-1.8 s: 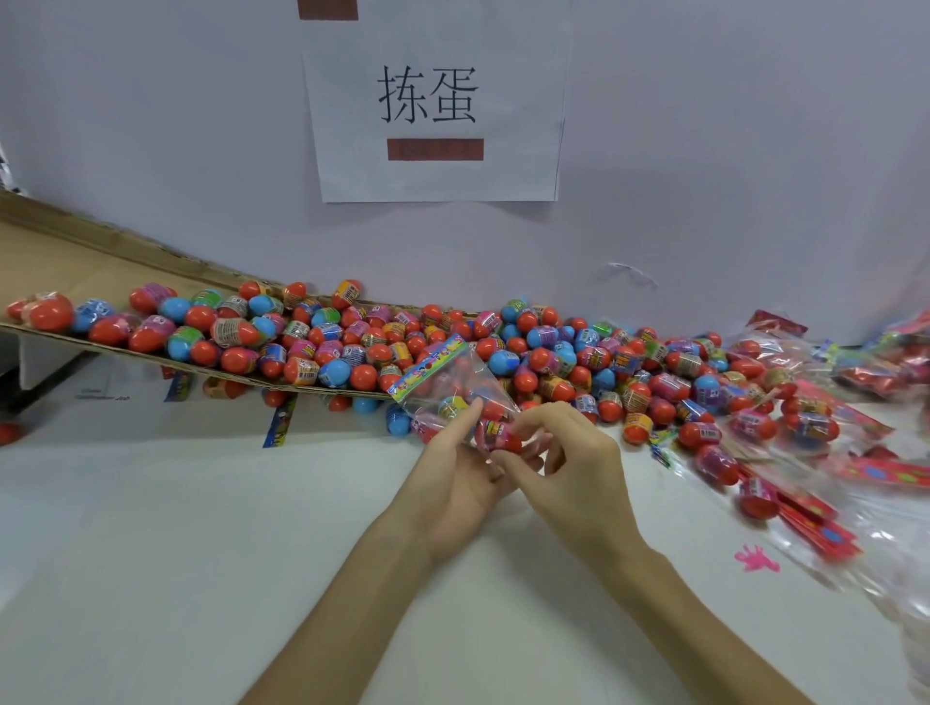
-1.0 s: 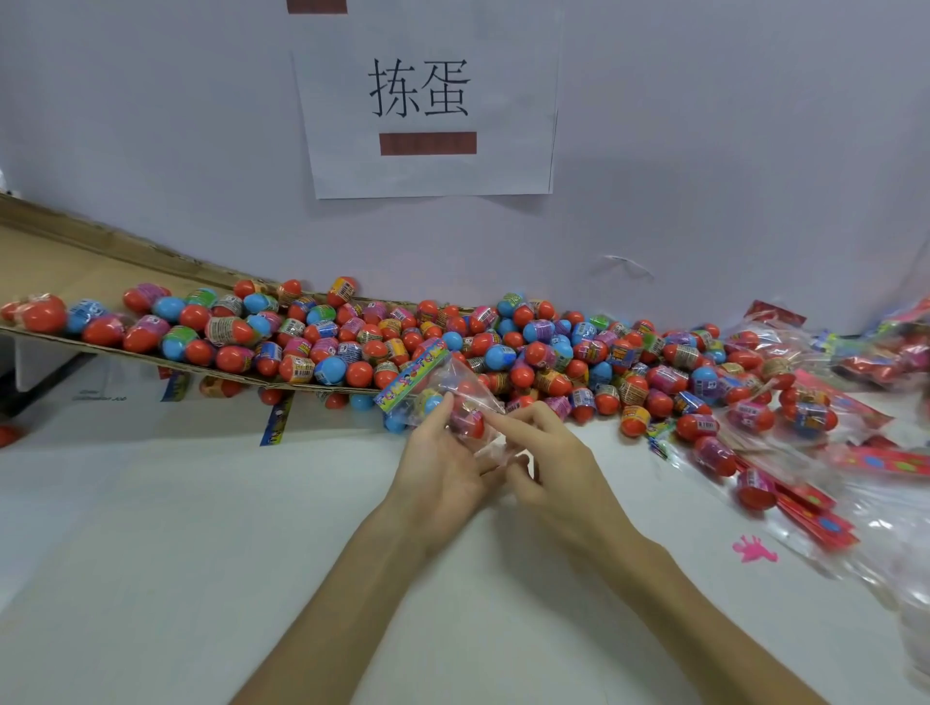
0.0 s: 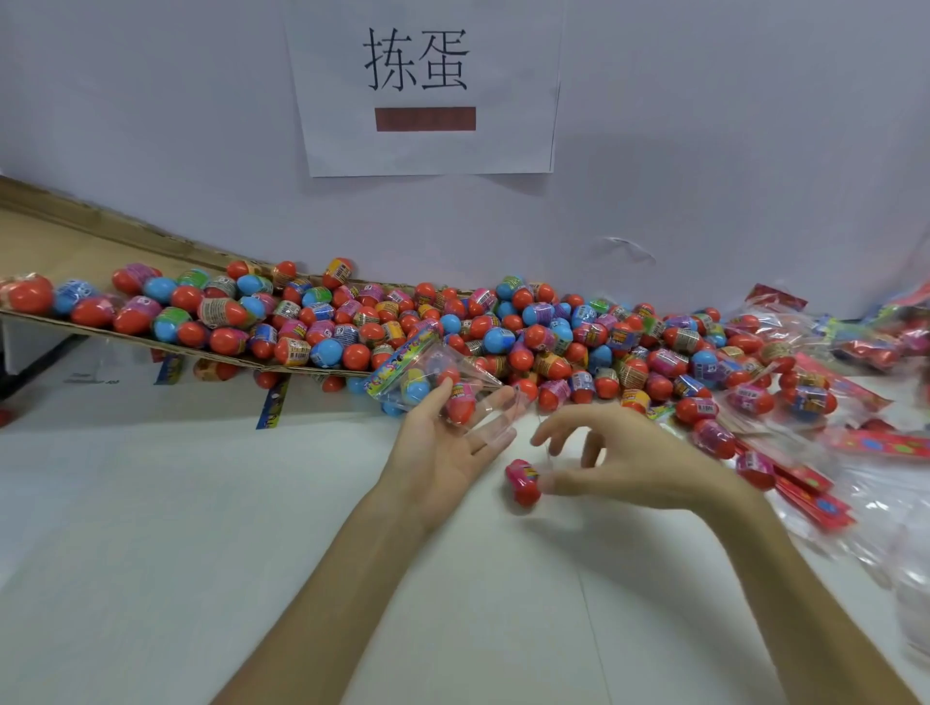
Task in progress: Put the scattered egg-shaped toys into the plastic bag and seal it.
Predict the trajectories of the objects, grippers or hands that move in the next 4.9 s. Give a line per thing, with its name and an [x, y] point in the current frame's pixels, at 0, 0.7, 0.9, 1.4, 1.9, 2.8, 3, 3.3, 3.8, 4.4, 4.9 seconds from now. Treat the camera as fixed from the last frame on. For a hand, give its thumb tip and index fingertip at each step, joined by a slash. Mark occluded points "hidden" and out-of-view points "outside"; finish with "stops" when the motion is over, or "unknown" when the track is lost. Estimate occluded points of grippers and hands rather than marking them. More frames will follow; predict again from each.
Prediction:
clear plastic bag with colorful header: [442, 385] [448, 386] [457, 386] [489, 397] [495, 409] [463, 381] [468, 380] [545, 386] [551, 427] [521, 423] [517, 414]
red toy egg with pink-purple label: [461, 406] [478, 411] [488, 414] [506, 429] hidden hidden hidden hidden hidden hidden hidden
red toy egg with pink label: [523, 483] [525, 408] [518, 405] [525, 393] [509, 413] hidden hidden hidden hidden hidden hidden
left hand: [455, 379]/[491, 383] [482, 388]/[512, 389] [490, 396]/[519, 393] [527, 414]/[553, 416] [537, 426]/[560, 417] [497, 383]/[523, 373] [504, 381]/[531, 369] [477, 363]/[511, 363] [557, 453]/[558, 420] [558, 438]/[541, 400] [521, 389]/[528, 377]
right hand: [532, 478]/[532, 449] [522, 422]/[520, 386] [520, 422]/[528, 397] [524, 414]/[543, 381] [536, 402]/[535, 397] [516, 391]/[521, 437] [532, 413]/[518, 409] [623, 365]/[617, 368] [603, 332]/[571, 353] [541, 403]/[539, 392] [548, 374]/[533, 366]

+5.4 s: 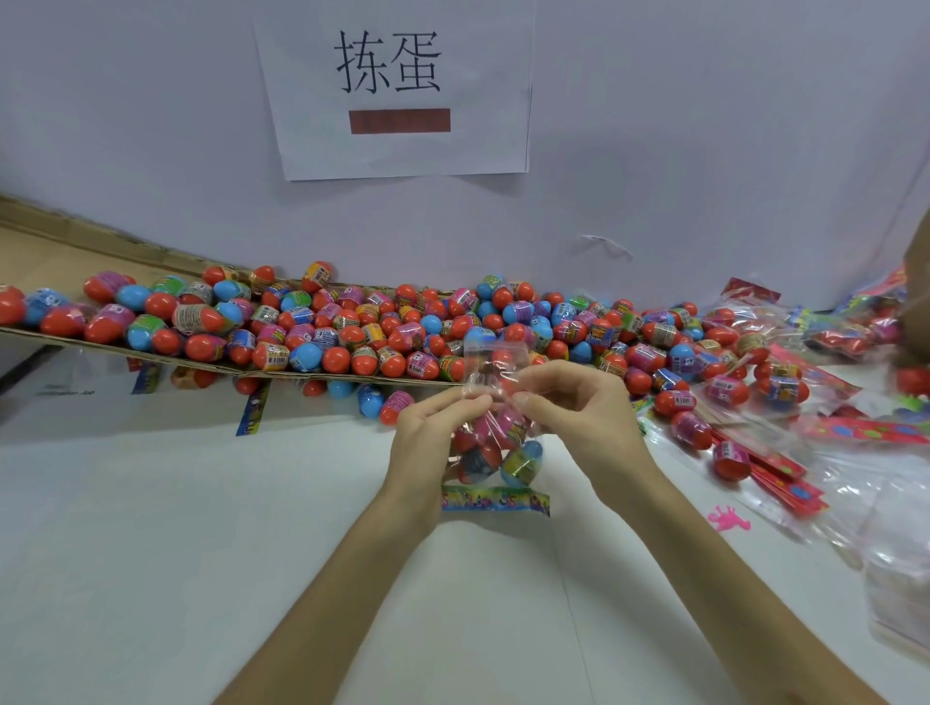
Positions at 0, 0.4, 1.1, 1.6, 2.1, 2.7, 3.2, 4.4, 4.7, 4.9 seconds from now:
clear plastic bag with colorful header: [496, 432] [488, 413] [459, 399] [469, 397] [453, 398] [440, 405] [458, 430] [480, 440] stops
left hand: [489, 394]/[504, 385] [457, 377]/[467, 362] [418, 362]/[429, 356] [422, 360]/[428, 363] [385, 362]/[399, 367] [368, 362]/[380, 370] [394, 370]/[401, 378] [421, 375]/[430, 379] [423, 380]/[445, 374] [423, 381]/[445, 374]
right hand: [513, 394]/[509, 382] [522, 375]/[527, 380] [495, 404]/[500, 406] [503, 387]/[507, 398] [499, 380]/[502, 398] [468, 466]/[500, 480] [485, 413]/[490, 433] [508, 392]/[508, 395] [519, 386]/[518, 387] [520, 383]/[519, 386]

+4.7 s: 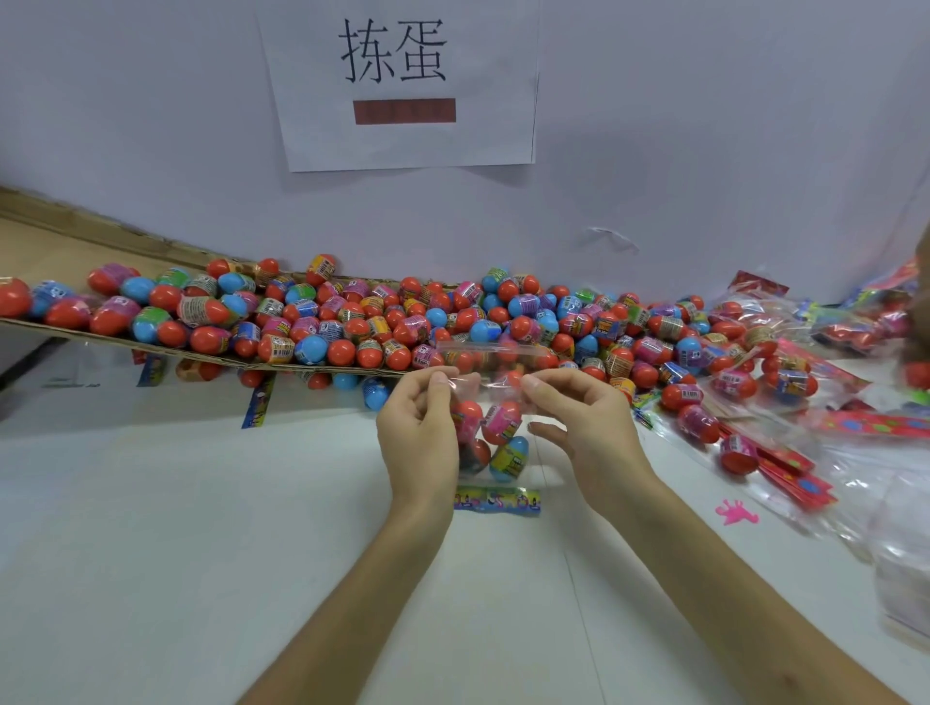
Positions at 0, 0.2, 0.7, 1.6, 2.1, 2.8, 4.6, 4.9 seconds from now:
clear plastic bag with colorful header: [491, 429] [491, 430] [467, 420] [528, 453] [531, 457] [530, 451] [451, 425] [460, 429]
left hand: [429, 372]/[451, 367] [429, 374]/[451, 366] [395, 374]/[420, 365] [500, 384]/[519, 353] [505, 389]/[521, 358] [505, 386]/[521, 358] [389, 375]/[406, 354] [398, 373]/[415, 352]
right hand: [526, 378]/[524, 380] [526, 375]/[525, 379] [497, 406]/[500, 415] [515, 371]/[520, 356] [527, 366]/[522, 358] [542, 357]/[544, 350] [577, 394]/[575, 398] [602, 350]/[592, 367]

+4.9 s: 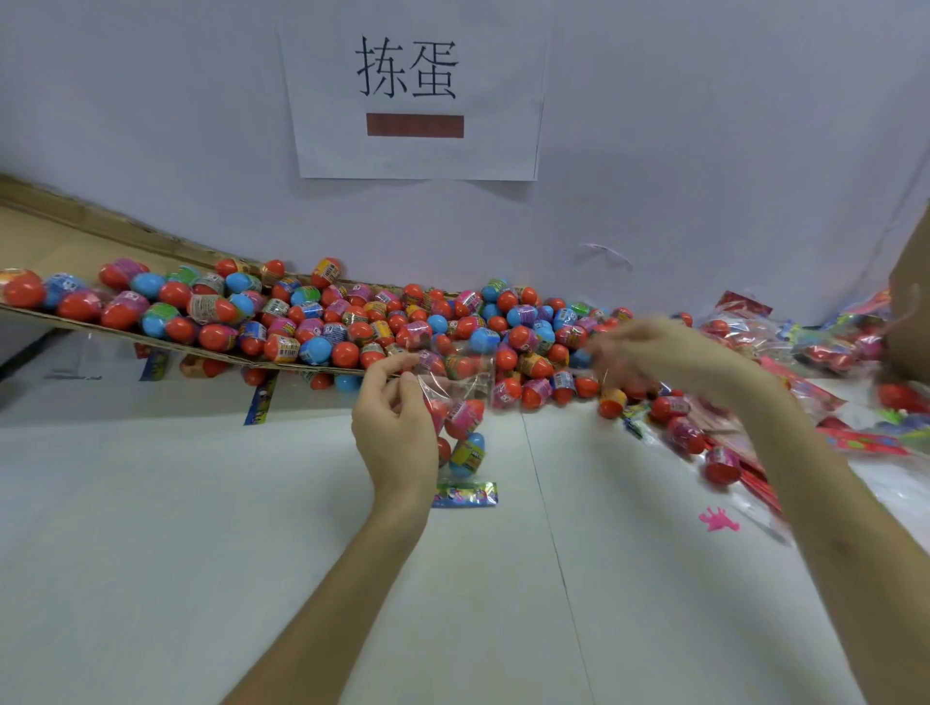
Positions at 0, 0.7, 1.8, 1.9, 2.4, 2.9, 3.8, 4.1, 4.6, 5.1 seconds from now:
clear plastic bag with colorful header: [459, 432] [478, 432] [493, 417] [496, 413] [500, 411] [498, 416] [490, 413] [492, 415] [510, 427] [518, 438]
left hand: [401, 376]/[418, 356] [427, 380]/[446, 364] [487, 373]/[493, 366] [478, 378]/[487, 365] [493, 378]/[498, 353] [482, 367]/[495, 358] [429, 368]/[450, 381] [438, 367]/[454, 384] [489, 389]/[503, 368] [493, 398]/[512, 389]
right hand: [597, 361]/[587, 377] [637, 317]/[615, 321] [529, 386]/[529, 390] [532, 383]/[531, 388] [511, 374]/[500, 366] [514, 373]/[498, 370] [528, 383]/[527, 388] [532, 388]/[514, 373] [544, 386]/[524, 378] [533, 387]/[521, 382]

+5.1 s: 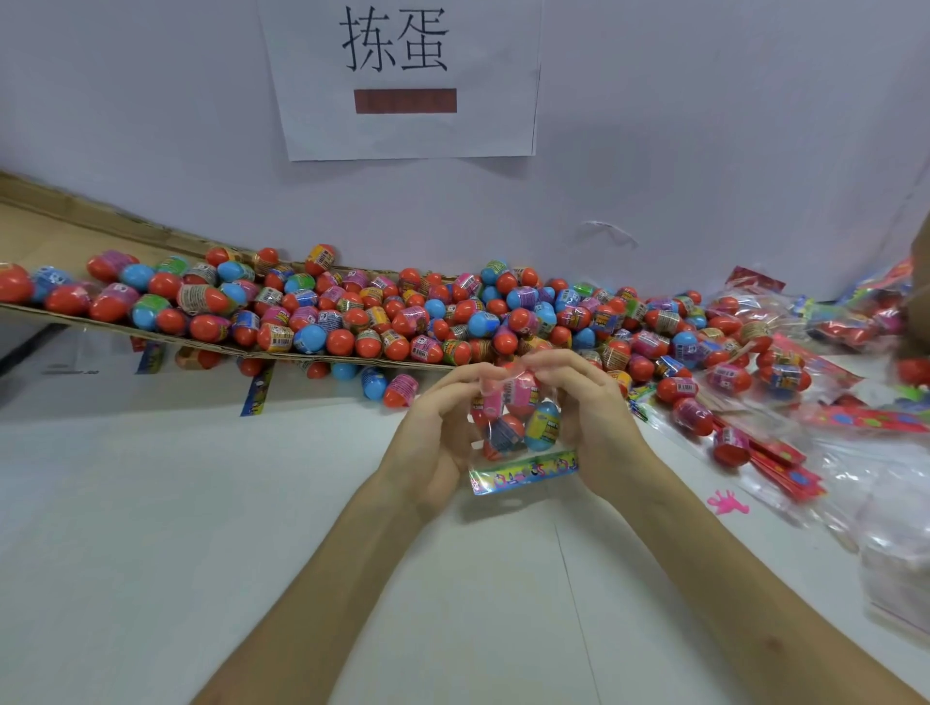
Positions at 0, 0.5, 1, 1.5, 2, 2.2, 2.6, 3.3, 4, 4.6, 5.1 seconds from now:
clear plastic bag with colorful header: [517, 424] [530, 429] [533, 432] [536, 424] [545, 413] [543, 397] [525, 391] [506, 388] [498, 397] [506, 399] [518, 369]
left hand: [491, 384]/[510, 373] [500, 400]/[508, 410] [488, 396]/[487, 411] [485, 392]/[480, 411] [520, 397]/[491, 396] [516, 387]/[502, 373] [505, 391]/[477, 378] [488, 388]/[483, 360] [494, 409]/[489, 381] [500, 411]/[490, 368] [510, 379]/[515, 365]
right hand: [533, 372]/[520, 367] [546, 373]/[554, 378] [553, 383]/[570, 389] [551, 379]/[571, 383] [571, 372]/[583, 379] [575, 365]/[576, 363] [587, 363]/[563, 350] [541, 350]/[531, 356] [528, 372]/[523, 419] [549, 349]/[495, 395] [524, 353]/[518, 348]

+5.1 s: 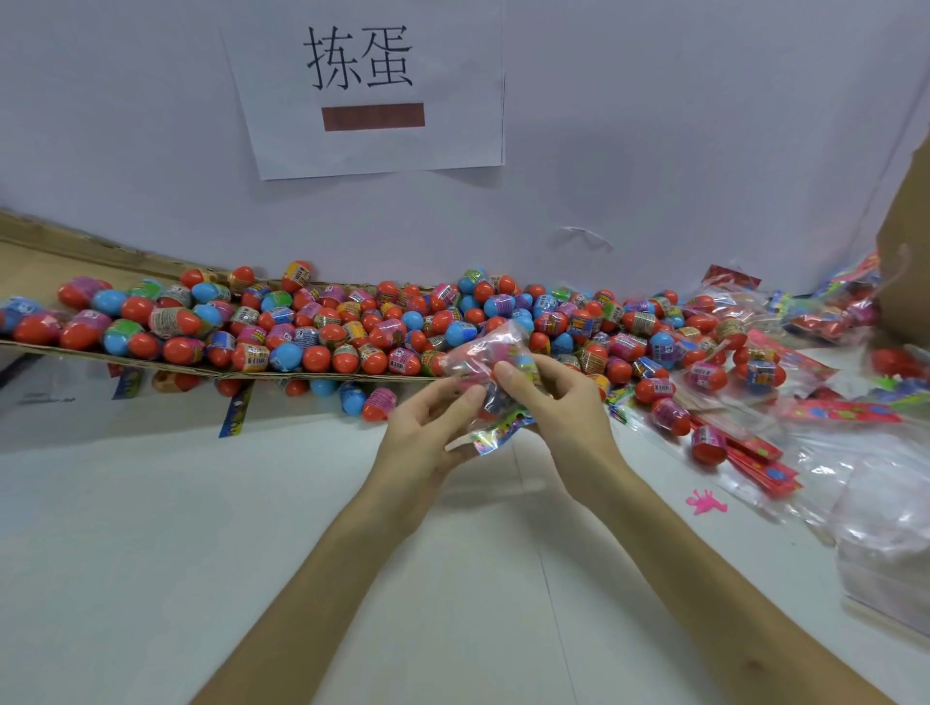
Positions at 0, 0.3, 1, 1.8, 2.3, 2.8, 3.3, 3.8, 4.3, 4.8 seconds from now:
clear plastic bag with colorful header: [491, 378] [486, 385] [498, 385] [505, 390] [487, 375] [477, 393] [472, 412] [464, 413] [476, 431] [467, 427]
left hand: [484, 389]/[490, 375] [482, 386]/[489, 372] [475, 387]/[499, 376] [479, 402]/[499, 383] [465, 400]/[465, 356] [443, 381]/[449, 365] [443, 366]/[450, 365] [431, 371]/[437, 367] [473, 388]/[461, 365] [467, 387]/[447, 357]
right hand: [496, 363]/[490, 358] [486, 369]/[485, 366] [528, 353]/[501, 352] [525, 367]/[493, 370] [508, 360]/[496, 346] [498, 368]/[490, 358] [508, 357]/[492, 353] [497, 368]/[485, 368] [488, 382]/[485, 391] [484, 393]/[481, 385]

